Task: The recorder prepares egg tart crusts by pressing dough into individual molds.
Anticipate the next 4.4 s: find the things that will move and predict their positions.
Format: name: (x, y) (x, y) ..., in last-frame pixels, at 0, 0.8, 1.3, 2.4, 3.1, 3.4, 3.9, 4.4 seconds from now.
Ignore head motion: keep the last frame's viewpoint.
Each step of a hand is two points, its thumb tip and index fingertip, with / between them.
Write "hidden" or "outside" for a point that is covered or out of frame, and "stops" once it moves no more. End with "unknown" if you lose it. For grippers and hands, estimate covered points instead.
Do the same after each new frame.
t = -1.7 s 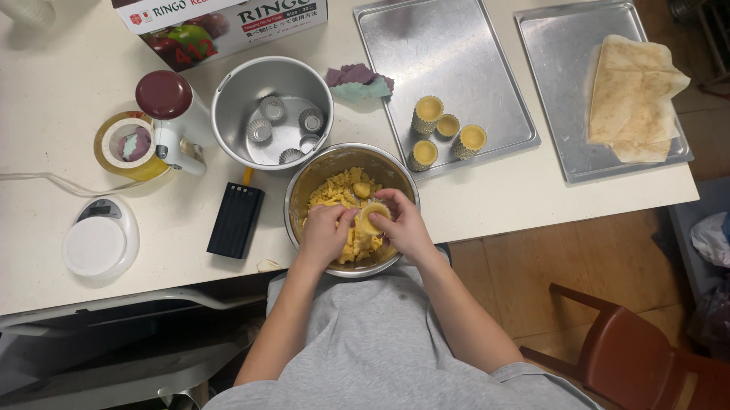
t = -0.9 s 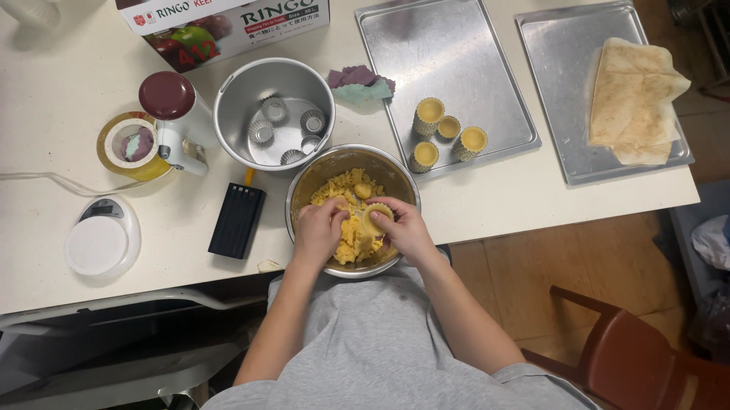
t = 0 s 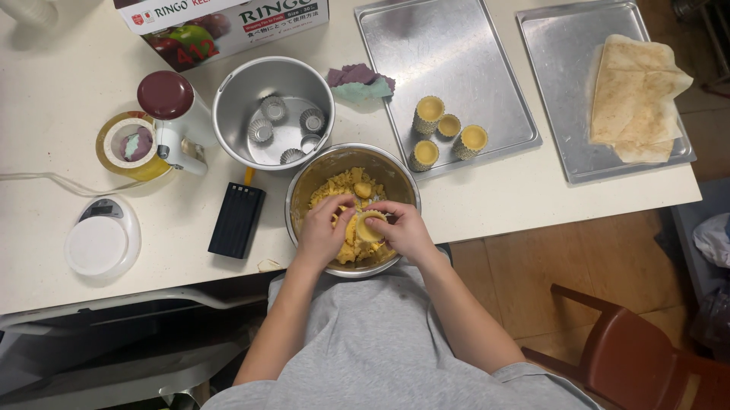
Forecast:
left hand: (352, 209)/(352, 200) (362, 218)/(370, 214) (359, 209)/(377, 211) (345, 210)/(359, 194) (354, 215)/(368, 204) (354, 213)/(370, 202) (346, 210)/(368, 199) (342, 205)/(376, 201)
right hand: (368, 221)/(366, 213) (371, 221)/(373, 214) (366, 226)/(364, 212) (363, 228)/(361, 218) (361, 229)/(358, 216) (362, 226)/(360, 212) (364, 227)/(361, 218) (359, 235)/(356, 225)

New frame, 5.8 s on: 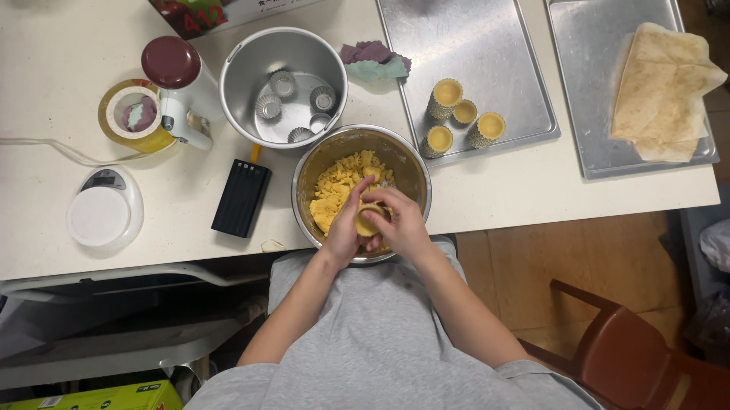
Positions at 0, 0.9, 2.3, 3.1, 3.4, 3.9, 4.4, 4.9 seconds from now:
left hand: (352, 191)/(373, 179) (359, 196)/(375, 184) (353, 194)/(375, 184) (365, 199)/(373, 179) (365, 201)/(371, 178) (367, 202)/(381, 184) (365, 199)/(385, 188) (360, 199)/(378, 182)

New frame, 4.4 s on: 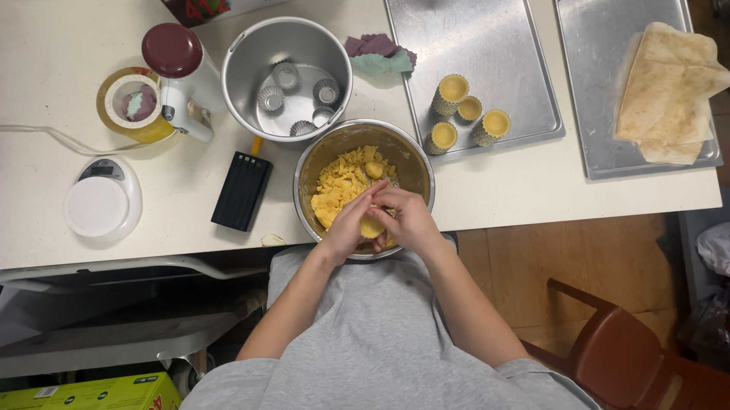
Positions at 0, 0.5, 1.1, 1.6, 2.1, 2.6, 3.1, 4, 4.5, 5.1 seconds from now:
left hand: (367, 194)/(386, 184) (361, 194)/(379, 177) (367, 199)/(390, 189) (362, 194)/(371, 174) (354, 192)/(363, 171) (349, 186)/(368, 167) (349, 191)/(383, 180) (339, 190)/(386, 169) (334, 202)/(375, 172) (326, 184)/(379, 174)
right hand: (370, 211)/(369, 205) (373, 210)/(371, 200) (371, 212)/(370, 202) (373, 207)/(372, 196) (374, 204)/(370, 194) (378, 202)/(372, 185) (383, 196)/(376, 193) (419, 217)/(405, 185) (392, 213)/(392, 185) (412, 221)/(407, 185)

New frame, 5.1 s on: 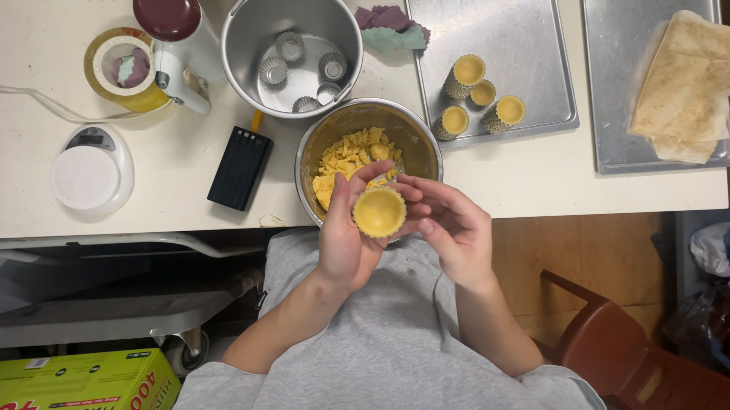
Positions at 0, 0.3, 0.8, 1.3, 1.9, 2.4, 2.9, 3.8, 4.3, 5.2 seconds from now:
fluted tart mold lined with dough: (379, 212) (383, 211) (382, 212) (376, 211) (384, 211) (473, 141) (455, 118) (449, 120) (459, 124) (459, 124)
left hand: (333, 175)/(389, 166) (340, 177)/(398, 180) (343, 179)/(393, 182) (334, 178)/(389, 178) (350, 174)/(392, 172) (368, 193)/(383, 185) (370, 204)/(363, 188) (368, 204)/(363, 190) (386, 219)/(386, 192) (357, 154)/(359, 170)
right hand: (423, 218)/(419, 180) (408, 218)/(415, 170) (393, 201)/(401, 160) (388, 227)/(405, 163) (375, 244)/(381, 179) (455, 160)/(468, 124) (447, 136)/(451, 101) (448, 138)/(447, 104) (406, 152)/(411, 127) (382, 174)/(376, 182)

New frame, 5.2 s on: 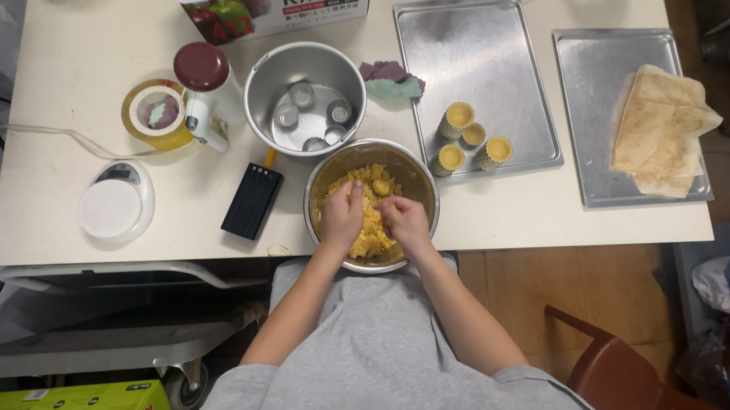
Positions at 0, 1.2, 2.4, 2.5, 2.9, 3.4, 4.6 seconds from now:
handful of yellow dough: (355, 205) (361, 195) (370, 202) (374, 210) hidden hidden (389, 218)
left hand: (361, 182)/(362, 197) (343, 171)/(365, 187) (373, 171)/(376, 203) (366, 174)/(375, 209) (398, 201)/(387, 160) (392, 192)/(394, 191) (382, 194)/(392, 215)
right hand: (384, 200)/(378, 208) (421, 197)/(394, 171) (417, 197)/(371, 190) (422, 187)/(394, 172) (394, 194)/(387, 199) (430, 184)/(375, 180) (420, 179)/(400, 162)

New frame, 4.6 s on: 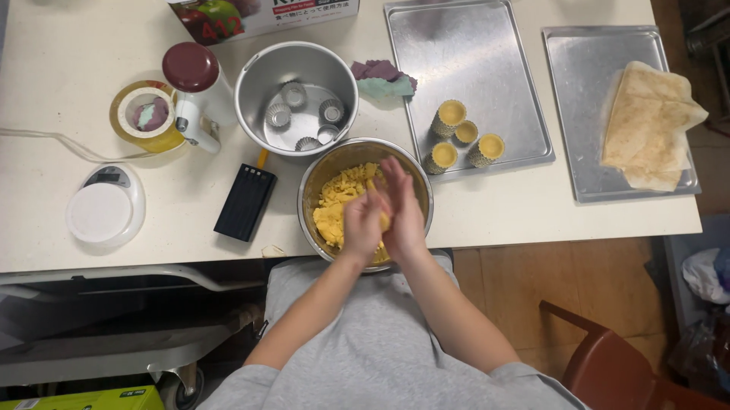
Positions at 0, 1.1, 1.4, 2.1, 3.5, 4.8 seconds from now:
handful of yellow dough: (383, 219) (376, 208) (398, 214) (383, 217) (401, 205) hidden
left hand: (376, 195)/(387, 215) (357, 198)/(369, 154) (418, 231)/(406, 172) (371, 195)/(396, 180) (394, 207)/(365, 160) (394, 193)/(398, 192)
right hand: (414, 179)/(394, 162) (381, 192)/(368, 177) (444, 181)/(408, 157) (408, 182)/(378, 169) (408, 181)/(395, 188) (433, 189)/(371, 174)

